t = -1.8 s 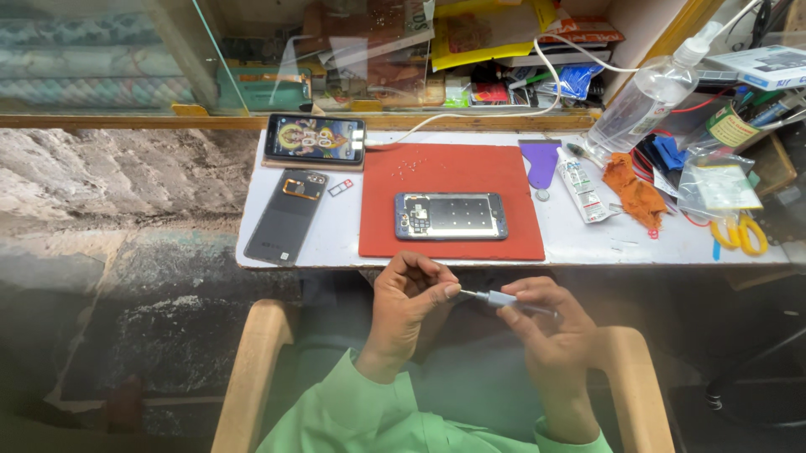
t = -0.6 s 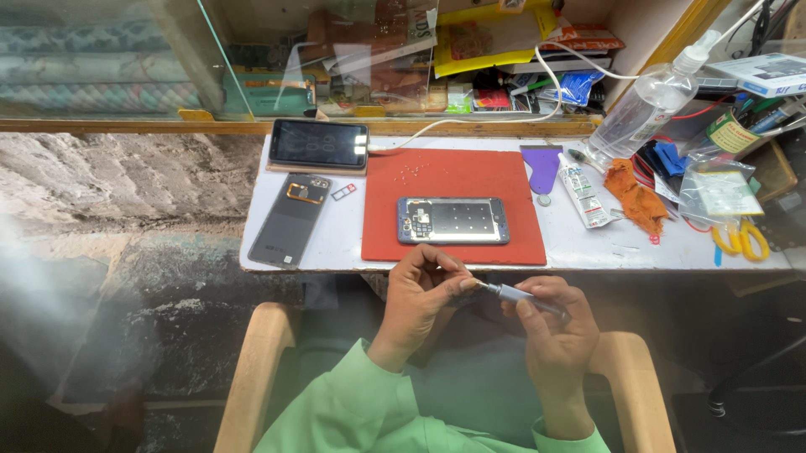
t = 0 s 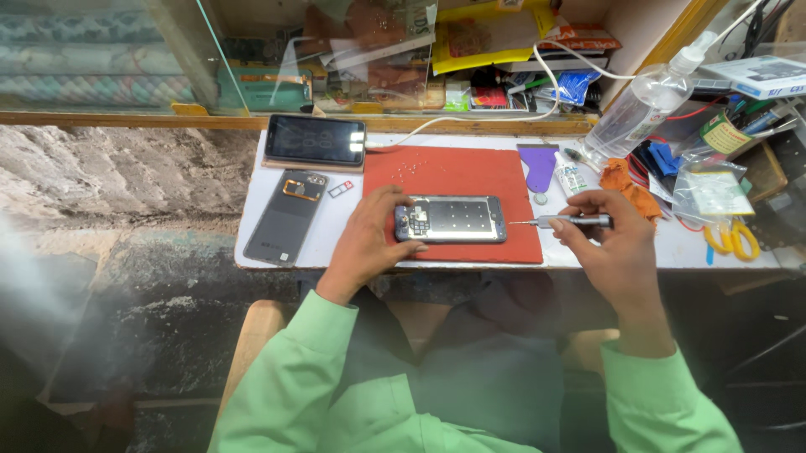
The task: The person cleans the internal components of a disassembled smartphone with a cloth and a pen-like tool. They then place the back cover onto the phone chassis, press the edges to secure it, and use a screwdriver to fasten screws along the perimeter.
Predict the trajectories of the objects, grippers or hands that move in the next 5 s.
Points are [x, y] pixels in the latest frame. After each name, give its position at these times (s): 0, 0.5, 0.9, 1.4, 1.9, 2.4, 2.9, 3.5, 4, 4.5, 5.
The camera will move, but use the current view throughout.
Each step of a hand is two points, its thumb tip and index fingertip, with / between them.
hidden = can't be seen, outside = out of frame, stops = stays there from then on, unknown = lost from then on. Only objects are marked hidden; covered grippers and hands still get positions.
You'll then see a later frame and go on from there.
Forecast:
grey precision screwdriver: [564, 221] [543, 204] [540, 203] [534, 198] [522, 191] stops
left hand: [422, 249]/[407, 202] [415, 244]/[397, 189] [415, 244]/[397, 188] [415, 244]/[397, 188] [415, 243]/[396, 187] [416, 242]/[398, 190] [415, 243]/[397, 189] [416, 244]/[398, 190] [413, 240]/[396, 190] [415, 242]/[397, 190] [401, 175]/[394, 170]
right hand: [558, 222]/[573, 202] [524, 209]/[538, 187] [520, 209]/[532, 186] [516, 207]/[527, 185] [498, 203]/[502, 174] [507, 201]/[505, 180] [505, 199]/[506, 175] [500, 205]/[499, 174] [505, 203]/[507, 179] [505, 198]/[509, 173] [499, 203]/[503, 176]

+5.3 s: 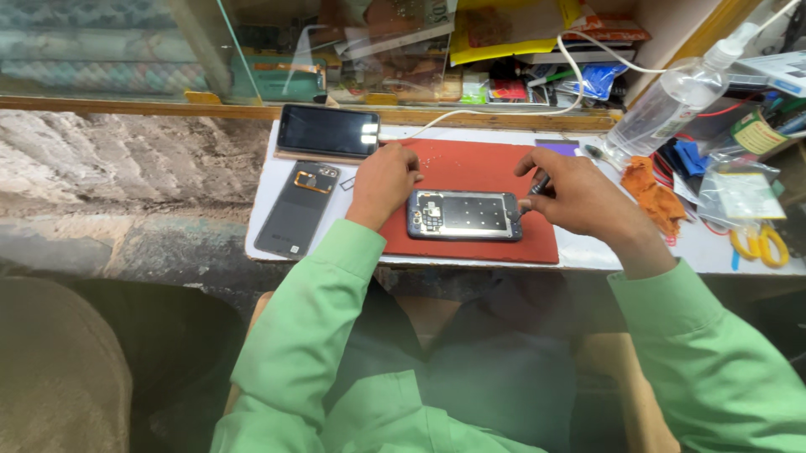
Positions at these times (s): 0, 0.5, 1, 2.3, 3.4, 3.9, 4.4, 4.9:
grey precision screwdriver: [538, 186] [670, 235] [499, 232] [490, 223] [559, 192] [553, 190] [553, 189] [570, 214]
left hand: [420, 177]/[414, 172] [399, 182]/[391, 184] [412, 207]/[398, 193] [410, 207]/[399, 191] [429, 250]/[418, 186] [429, 249]/[417, 187] [429, 250]/[417, 188] [444, 234]/[438, 199]
right hand: [524, 204]/[522, 174] [655, 230]/[683, 227] [494, 242]/[512, 231] [485, 231]/[503, 222] [541, 198]/[554, 181] [536, 195]/[548, 179] [537, 194]/[549, 179] [557, 218]/[574, 198]

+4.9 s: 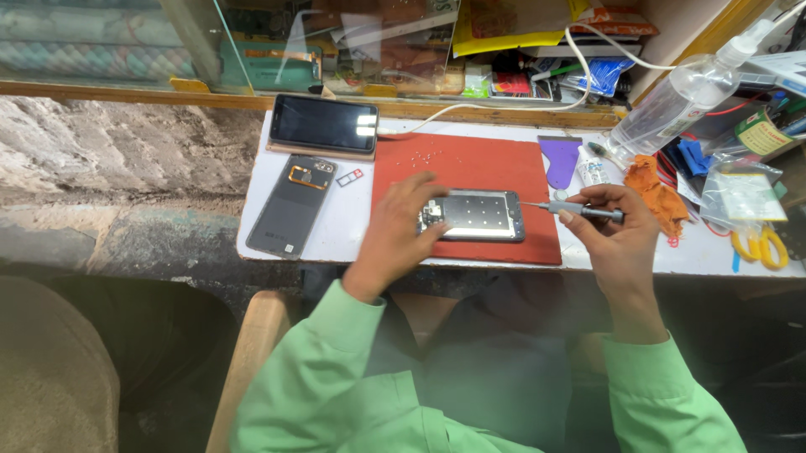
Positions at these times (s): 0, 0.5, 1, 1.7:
left hand: [449, 229]/[444, 192] [513, 182]/[520, 193] [515, 188]/[517, 198] [523, 203]/[521, 205]
right hand: [566, 214]/[585, 194] [576, 208]/[598, 193] [567, 211]/[592, 195] [574, 203]/[591, 169]

